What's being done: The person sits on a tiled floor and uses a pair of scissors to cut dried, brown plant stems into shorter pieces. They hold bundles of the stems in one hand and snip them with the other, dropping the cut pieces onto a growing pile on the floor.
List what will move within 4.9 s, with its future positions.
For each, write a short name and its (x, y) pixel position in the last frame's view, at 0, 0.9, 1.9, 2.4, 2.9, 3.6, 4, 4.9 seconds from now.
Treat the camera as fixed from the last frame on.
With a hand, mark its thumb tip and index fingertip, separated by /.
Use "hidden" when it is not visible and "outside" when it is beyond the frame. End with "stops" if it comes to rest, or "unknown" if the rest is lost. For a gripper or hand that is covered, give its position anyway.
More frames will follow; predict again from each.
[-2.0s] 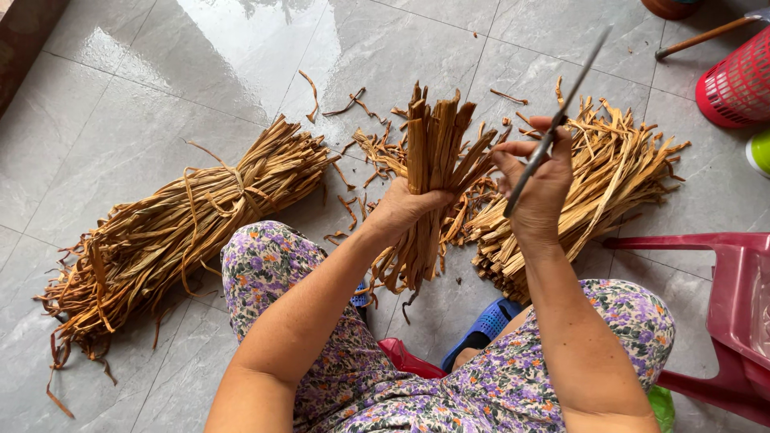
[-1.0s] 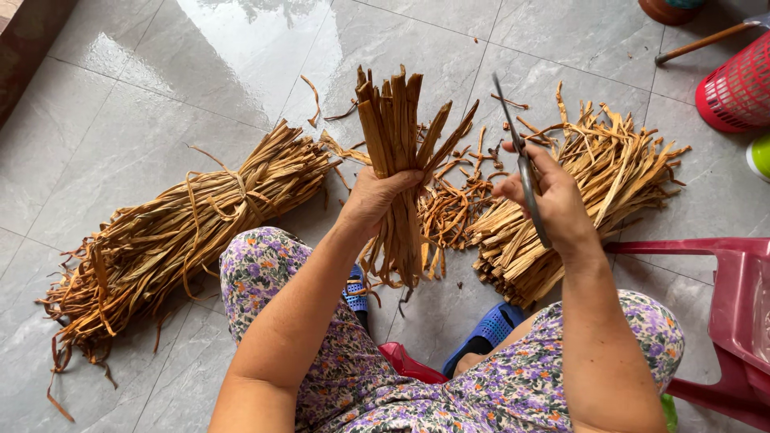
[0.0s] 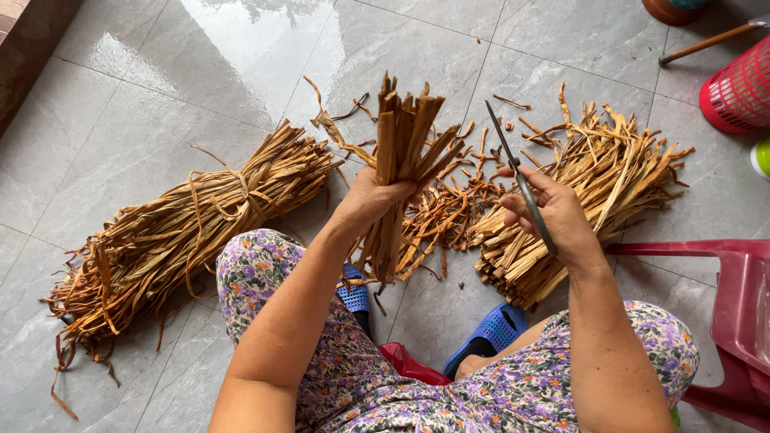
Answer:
large metal scissors: (521, 180) (501, 202) (503, 194) (495, 198) (513, 194) (518, 188) (499, 208) (492, 203)
untied handful of dried stems: (393, 186) (393, 188) (384, 182) (394, 188) (386, 183) (389, 192) (396, 199) (398, 207)
left hand: (414, 186)/(417, 183) (419, 180)/(422, 180) (407, 172)/(408, 173) (420, 183)/(422, 176) (409, 177)/(414, 174) (414, 187)/(415, 177) (419, 194)/(418, 147) (411, 201)/(423, 158)
right hand: (504, 202)/(499, 174) (481, 218)/(486, 181) (486, 205)/(484, 188) (478, 221)/(482, 192) (490, 221)/(492, 190) (496, 216)/(493, 191) (478, 229)/(483, 191) (472, 222)/(482, 202)

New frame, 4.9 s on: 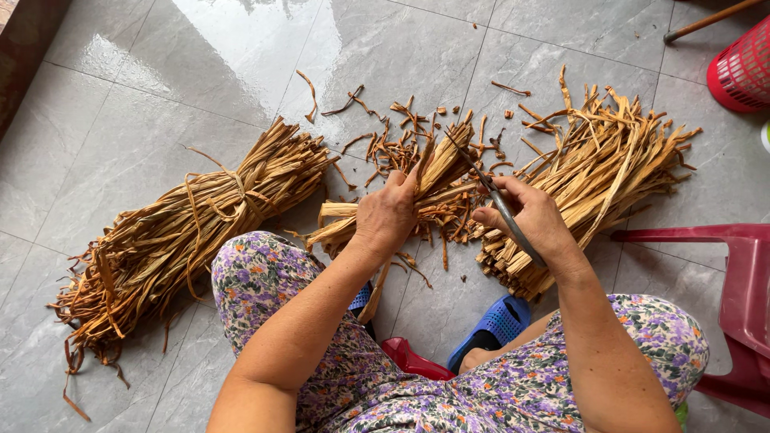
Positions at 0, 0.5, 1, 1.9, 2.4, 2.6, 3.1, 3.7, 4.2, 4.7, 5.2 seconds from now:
large metal scissors: (496, 196) (496, 198) (514, 182) (501, 196) (520, 181) (526, 178) (485, 154) (646, 155) (673, 197) (602, 167) (579, 179)
untied handful of dried stems: (399, 202) (400, 205) (398, 207) (401, 211) (391, 202) (388, 194) (438, 202) (527, 167) (574, 167) (438, 171) (419, 174)
left hand: (413, 196)/(424, 152) (419, 194)/(424, 151) (418, 204)/(426, 159) (425, 209)/(434, 161) (413, 202)/(418, 149) (414, 185)/(411, 144) (461, 212)/(438, 143) (464, 212)/(456, 137) (465, 195)/(522, 208) (364, 90)/(379, 97) (344, 73)/(353, 86)
right hand: (475, 216)/(486, 195) (476, 213)/(483, 203) (488, 200)/(493, 191) (480, 213)/(487, 196) (495, 200)/(505, 185) (496, 194)/(503, 178) (451, 193)/(474, 138) (576, 145)/(629, 111) (611, 152)/(704, 121) (515, 225)/(559, 174) (552, 234)/(548, 179)

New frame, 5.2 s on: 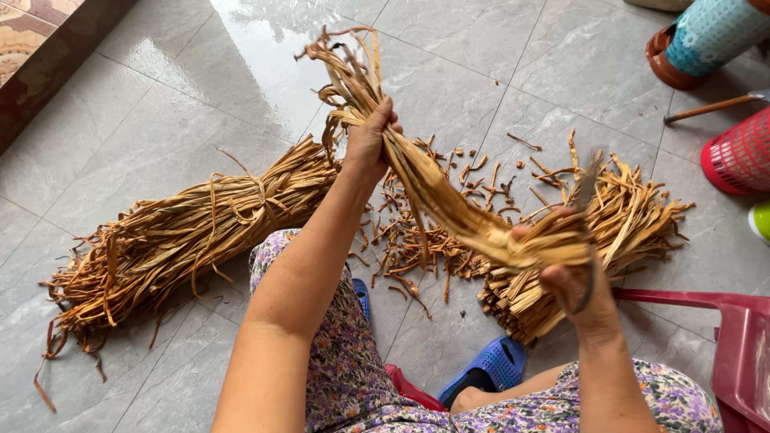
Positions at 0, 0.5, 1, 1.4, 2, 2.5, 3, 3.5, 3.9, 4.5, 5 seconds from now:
large metal scissors: (585, 216) (570, 239) (452, 194) (458, 198) (459, 231) (516, 216) (503, 222) (495, 228) (527, 211) (518, 206) (535, 203)
untied handful of dried stems: (439, 196) (376, 140) (409, 140) (410, 146) (402, 134) (422, 160) (422, 179) (416, 174) (392, 169) (391, 189) (386, 190)
left hand: (383, 99)/(387, 112) (367, 97)/(367, 102) (419, 109)/(419, 116) (418, 103)/(415, 112) (424, 114)/(422, 112) (443, 166)/(435, 174) (446, 184)/(441, 192) (432, 181)/(425, 189) (410, 177)/(405, 182) (395, 217)/(397, 215) (389, 216)/(395, 212)
right hand: (557, 261)/(556, 214) (540, 229)/(565, 205) (428, 215)/(452, 197) (438, 223)/(451, 206) (446, 251)/(455, 228) (489, 235)/(506, 201) (483, 236)/(490, 213) (474, 240)/(483, 218) (506, 225)/(506, 209) (509, 224)/(499, 198) (522, 218)/(512, 205)

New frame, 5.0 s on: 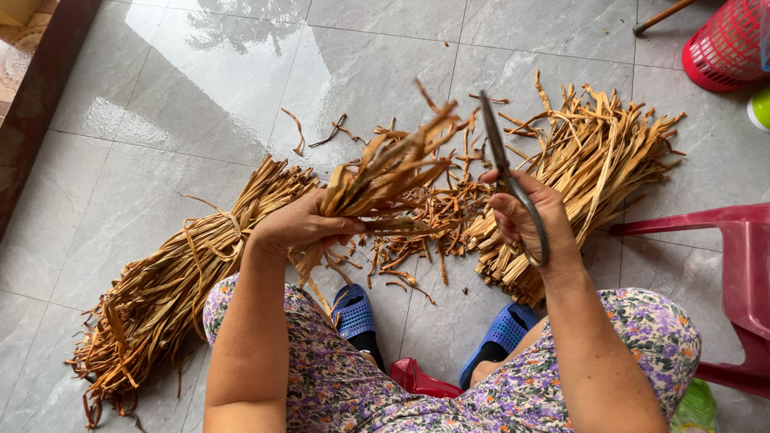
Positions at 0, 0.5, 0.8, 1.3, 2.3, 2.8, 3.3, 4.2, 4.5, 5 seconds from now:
large metal scissors: (507, 178) (489, 182) (491, 183) (463, 226) (456, 238) (454, 237) (447, 235) (440, 235) (450, 221) (450, 208)
untied handful of dried stems: (349, 202) (336, 203) (333, 204) (324, 199) (343, 211) (325, 205) (335, 208) (347, 212) (330, 209) (336, 213)
left hand: (359, 229)/(365, 222) (342, 233)/(347, 219) (341, 233)/(347, 217) (330, 228)/(343, 197) (345, 243)/(364, 219) (328, 237)/(348, 202) (337, 240)/(357, 211) (348, 245)/(363, 224) (332, 239)/(349, 209) (333, 248)/(352, 221)
right hand: (494, 199)/(484, 184) (487, 204)/(471, 185) (488, 202)/(474, 190) (470, 256)/(448, 236) (441, 259)/(429, 231) (471, 263)/(435, 247) (466, 259)/(427, 246) (442, 253)/(423, 249) (458, 241)/(434, 239) (476, 203)/(434, 221)

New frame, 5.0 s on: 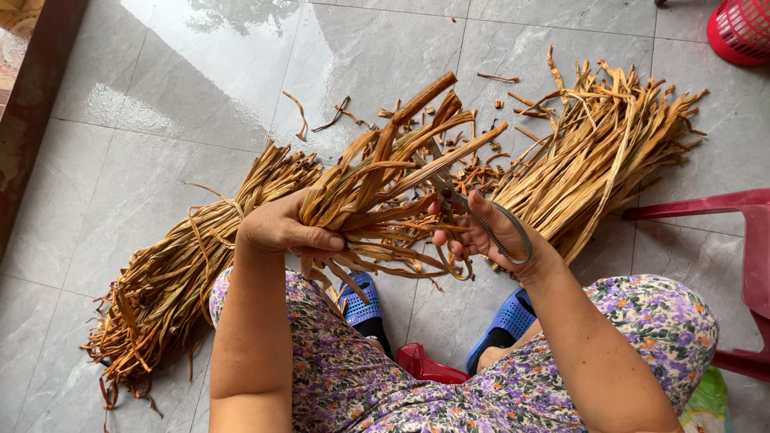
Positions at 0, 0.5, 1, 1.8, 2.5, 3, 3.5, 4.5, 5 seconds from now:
large metal scissors: (455, 198) (517, 164) (451, 212) (493, 190) (498, 178) (445, 204) (448, 194) (423, 196) (475, 154)
untied handful of dried stems: (337, 207) (305, 181) (310, 173) (275, 164) (293, 161) (298, 163) (307, 166) (337, 178) (332, 173)
left hand: (335, 243)/(354, 215) (310, 195)/(327, 152) (323, 189)/(334, 159) (275, 153)/(289, 119) (297, 149)/(315, 115) (303, 149)/(324, 116) (311, 159)/(340, 127) (330, 167)/(386, 148) (328, 162)/(364, 144)
right hand: (483, 193)/(439, 212) (532, 168)/(492, 168) (470, 238)/(433, 222) (495, 207)/(470, 201) (505, 180)/(478, 187) (463, 205)/(431, 214) (466, 191)/(429, 198) (436, 186)/(406, 200) (456, 166)/(452, 154)

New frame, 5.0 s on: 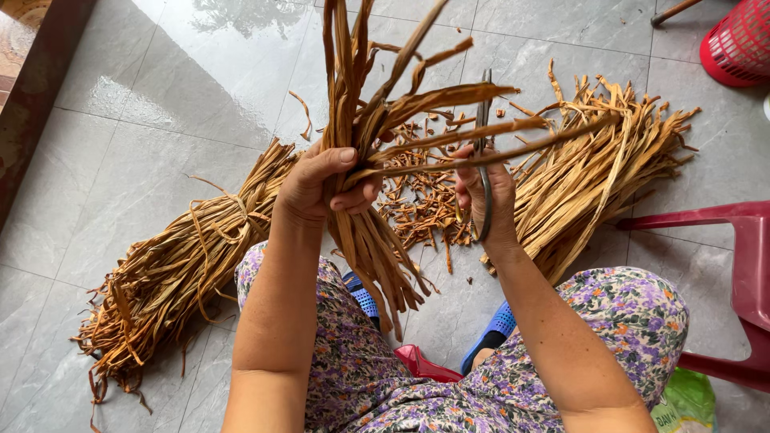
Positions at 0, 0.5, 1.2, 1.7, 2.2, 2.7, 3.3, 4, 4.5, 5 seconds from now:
large metal scissors: (482, 156) (487, 157) (492, 162) (422, 206) (434, 185) (443, 187) (423, 190) (471, 165) (481, 139) hidden
untied handful of dried stems: (349, 162) (348, 163) (321, 151) (321, 152) (362, 164) (361, 161) (359, 168) (369, 147) (455, 145) (648, 131)
left hand: (347, 151)/(380, 137) (342, 148)/(375, 125) (303, 131)/(353, 105) (303, 133)/(353, 103) (355, 150)/(388, 130) (354, 144)/(387, 114) (351, 154)/(387, 126) (376, 103)/(387, 107) (450, 91)/(452, 77) (644, 171)/(631, 81)
right hand: (464, 167)/(459, 157) (471, 156)/(462, 154) (504, 147)/(480, 154) (437, 201)/(409, 212) (449, 176)/(415, 189) (461, 182)/(432, 197) (438, 180)/(410, 196) (452, 183)/(450, 169) (440, 178)/(467, 133) unknown

